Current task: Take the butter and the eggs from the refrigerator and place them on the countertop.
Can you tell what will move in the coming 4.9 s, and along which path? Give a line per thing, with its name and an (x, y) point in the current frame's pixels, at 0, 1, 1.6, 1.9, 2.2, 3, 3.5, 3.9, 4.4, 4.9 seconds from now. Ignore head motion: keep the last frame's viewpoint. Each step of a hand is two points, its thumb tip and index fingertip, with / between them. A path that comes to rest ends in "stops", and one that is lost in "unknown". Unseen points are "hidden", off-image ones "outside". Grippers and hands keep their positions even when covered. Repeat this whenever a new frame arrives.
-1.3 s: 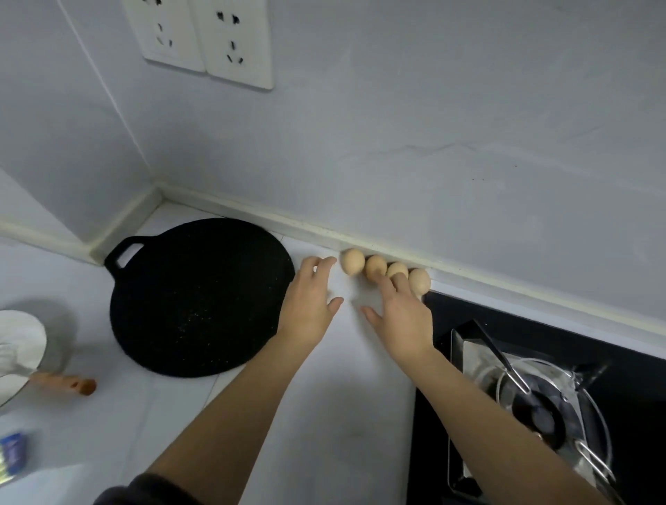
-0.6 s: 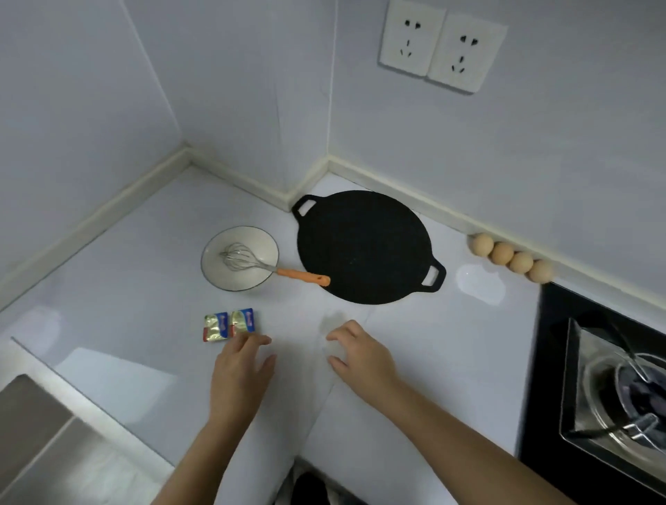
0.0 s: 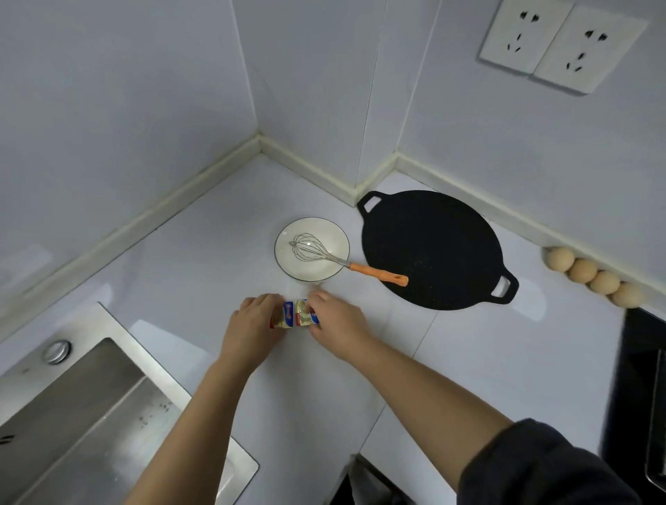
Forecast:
small blue and gold butter packet: (283, 314) (525, 389) (543, 385) (559, 344) (568, 312) (580, 298) (579, 297) (575, 296) stops
small blue and gold butter packet: (306, 312) (565, 410) (559, 398) (582, 358) (590, 323) (597, 307) (604, 307) (598, 306) stops
left hand: (286, 322)/(283, 303) (520, 392)/(523, 377) (531, 419)/(535, 376) (546, 372)/(555, 336) (561, 337)/(565, 301) (571, 318)/(583, 288) (567, 317)/(578, 285) (574, 325)/(581, 292) stops
right hand: (311, 323)/(310, 307) (570, 426)/(571, 407) (570, 456)/(563, 436) (595, 391)/(581, 366) (591, 347)/(598, 317) (598, 330)/(603, 302) (599, 337)/(606, 307) (595, 329)/(600, 301) (596, 331)/(605, 304) (592, 335)/(601, 306)

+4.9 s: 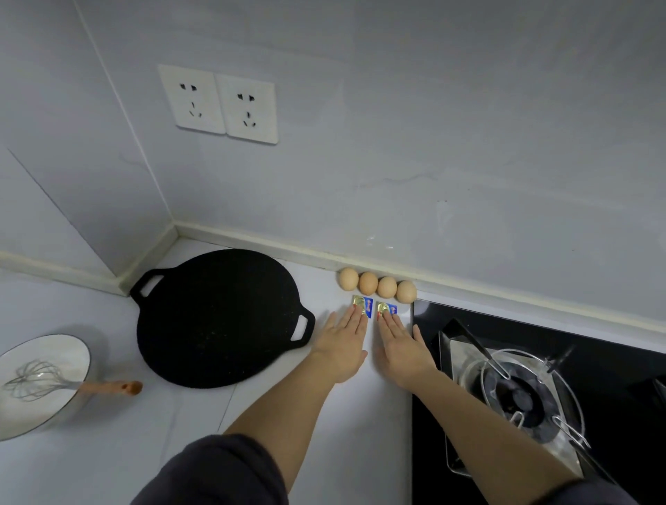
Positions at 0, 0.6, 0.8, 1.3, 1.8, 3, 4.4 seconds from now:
white bowl with dark rim: (33, 385) (33, 385) (33, 385) (33, 385) (72, 380) (362, 373) (369, 362)
wire whisk with orange handle: (77, 386) (77, 386) (77, 386) (77, 386) (110, 387) (425, 388) (413, 358)
left hand: (365, 344)/(363, 308) (358, 339)/(347, 305) (289, 375)/(278, 341) outside (5, 434)/(26, 418) (327, 398)/(340, 388) (349, 389)/(354, 377)
right hand: (382, 343)/(384, 312) (382, 351)/(384, 314) (353, 373)/(351, 340) (87, 407)/(115, 366) (133, 384)/(123, 386) (484, 405)/(465, 401) (408, 377)/(401, 375)

